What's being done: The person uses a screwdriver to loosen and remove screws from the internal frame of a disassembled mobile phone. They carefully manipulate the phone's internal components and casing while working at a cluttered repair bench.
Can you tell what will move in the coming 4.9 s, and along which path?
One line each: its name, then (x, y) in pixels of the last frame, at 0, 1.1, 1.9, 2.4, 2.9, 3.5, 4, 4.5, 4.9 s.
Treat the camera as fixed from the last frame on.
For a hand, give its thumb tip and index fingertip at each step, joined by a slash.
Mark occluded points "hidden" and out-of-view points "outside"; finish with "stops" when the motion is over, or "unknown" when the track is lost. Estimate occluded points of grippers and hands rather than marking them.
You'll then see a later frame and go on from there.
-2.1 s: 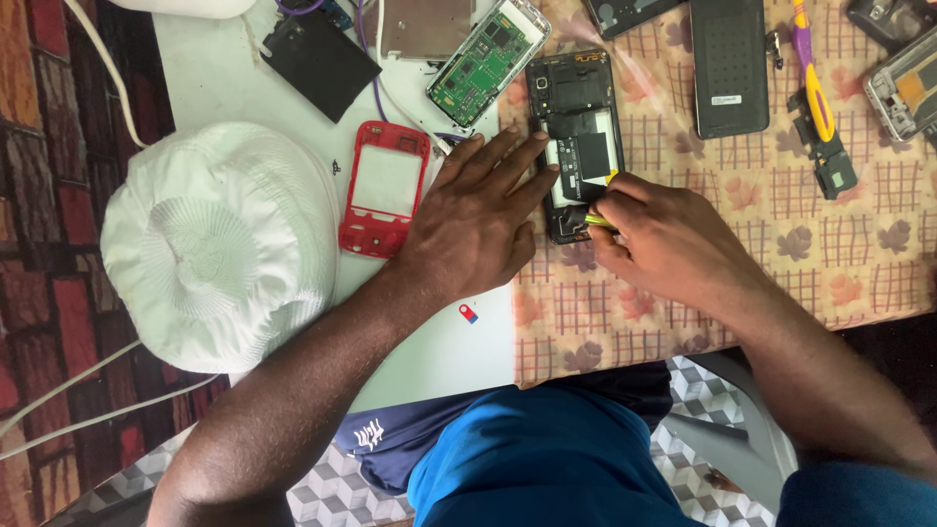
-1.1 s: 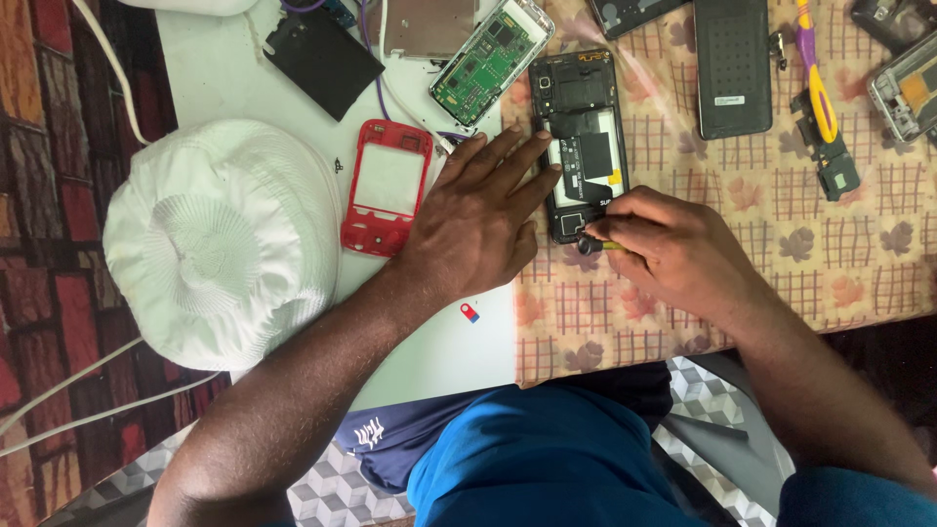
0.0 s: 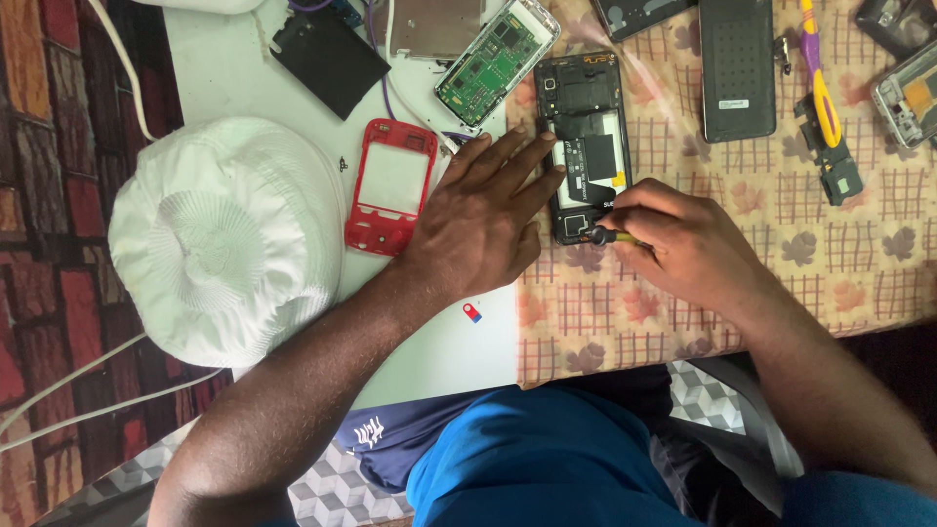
black and yellow-green screwdriver: (622, 236) (617, 256) (628, 261) (626, 248) (617, 245) (625, 241) (668, 236) (634, 241) (632, 244)
right hand: (613, 246)/(615, 230) (611, 252)/(603, 222) (607, 249)/(604, 224) (607, 249)/(603, 228) (616, 252)/(606, 223) (620, 235)/(608, 221) (628, 236)/(630, 219) (616, 245)/(609, 225) (609, 253)/(605, 231)

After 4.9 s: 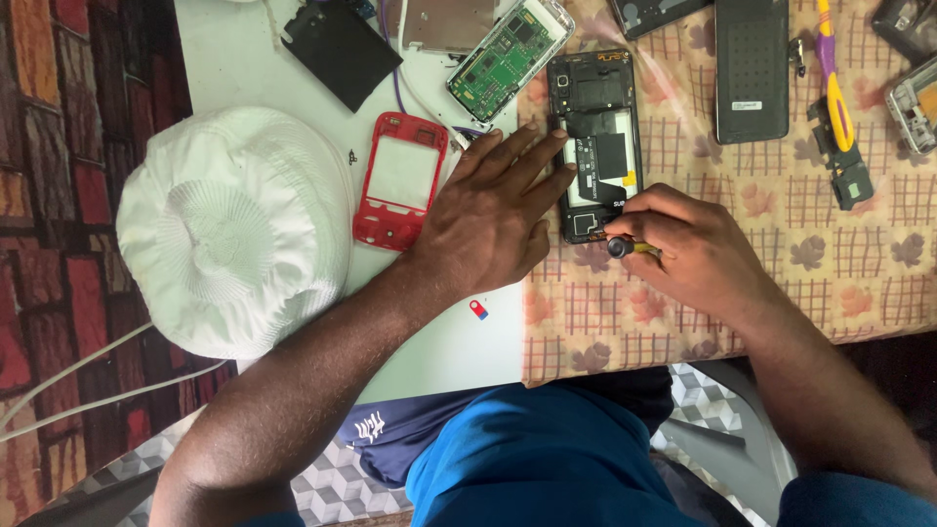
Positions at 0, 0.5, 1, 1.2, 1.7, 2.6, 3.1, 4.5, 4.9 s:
black and yellow-green screwdriver: (641, 247) (632, 235) (621, 235) (611, 226) (634, 221) (619, 232) (633, 250) (717, 228) (642, 250)
right hand: (617, 255)/(615, 233) (619, 244)/(629, 228) (617, 245)/(627, 226) (612, 241)/(625, 221) (627, 235)/(630, 220) (616, 231)/(629, 222) (621, 253)/(621, 227) (665, 209)/(669, 199) (620, 249)/(612, 227)

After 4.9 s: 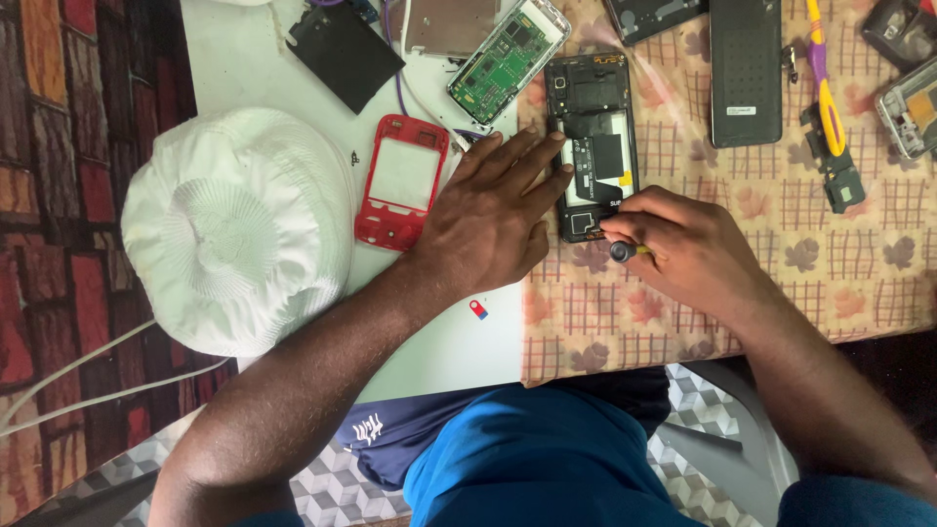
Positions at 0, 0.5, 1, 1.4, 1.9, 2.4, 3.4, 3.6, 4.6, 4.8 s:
black and yellow-green screwdriver: (638, 250) (627, 227) (622, 243) (628, 227) (625, 222) (621, 220) (628, 225) (622, 224) stops
right hand: (617, 250)/(609, 228) (614, 235)/(629, 224) (611, 246)/(623, 232) (612, 238)/(626, 223) (607, 236)/(626, 224) (604, 238)/(629, 226) (613, 240)/(628, 227) (609, 237)/(624, 224) stops

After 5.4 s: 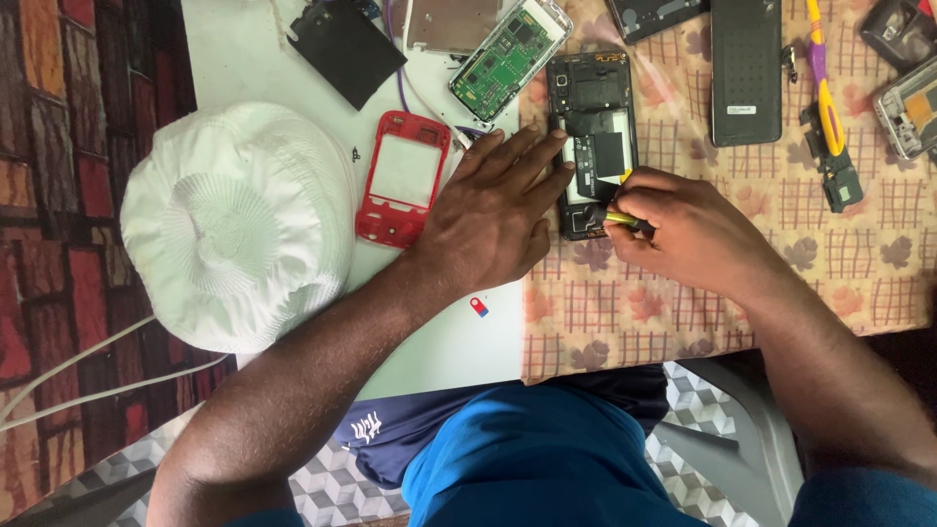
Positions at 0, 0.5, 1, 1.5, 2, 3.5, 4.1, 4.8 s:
black and yellow-green screwdriver: (619, 218) (624, 223) (613, 237) (621, 229) (622, 230) (606, 227) (663, 212) (704, 223)
right hand: (612, 232)/(625, 220) (612, 238)/(627, 226) (613, 244)/(622, 227) (621, 231)/(634, 219) (616, 240)/(623, 226) (617, 238)/(616, 215) (630, 220)/(636, 215) (689, 230)/(682, 214)

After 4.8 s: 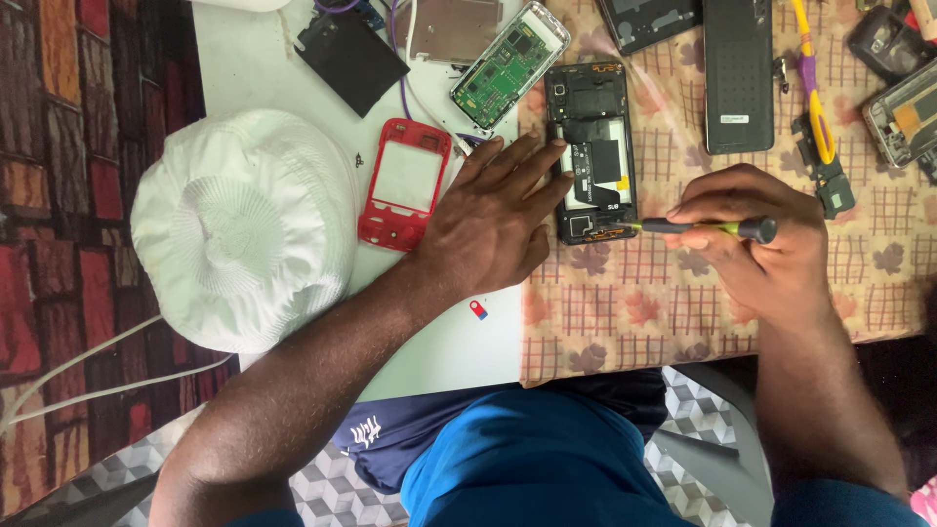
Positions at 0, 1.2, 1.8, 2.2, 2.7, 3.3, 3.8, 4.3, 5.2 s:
left hand: (537, 232)/(560, 176) (584, 255)/(582, 177) (583, 254)/(581, 179) (582, 254)/(580, 178) (581, 254)/(581, 181) (582, 255)/(584, 225) (580, 258)/(581, 233) (582, 258)/(585, 233) (579, 261)/(590, 232)

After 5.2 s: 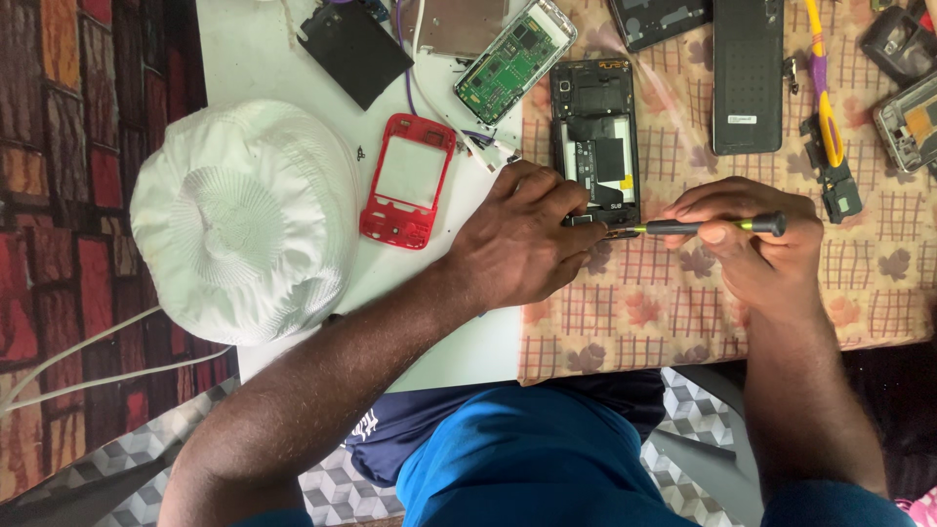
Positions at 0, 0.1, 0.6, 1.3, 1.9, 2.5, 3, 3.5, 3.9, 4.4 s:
left hand: (585, 260)/(597, 231) (585, 260)/(597, 231) (591, 261)/(596, 229) (584, 262)/(597, 229) (589, 258)/(598, 226) (585, 261)/(598, 247) (583, 261)/(595, 243) (581, 261)/(594, 244) (584, 262)/(591, 247) (581, 262)/(585, 247)

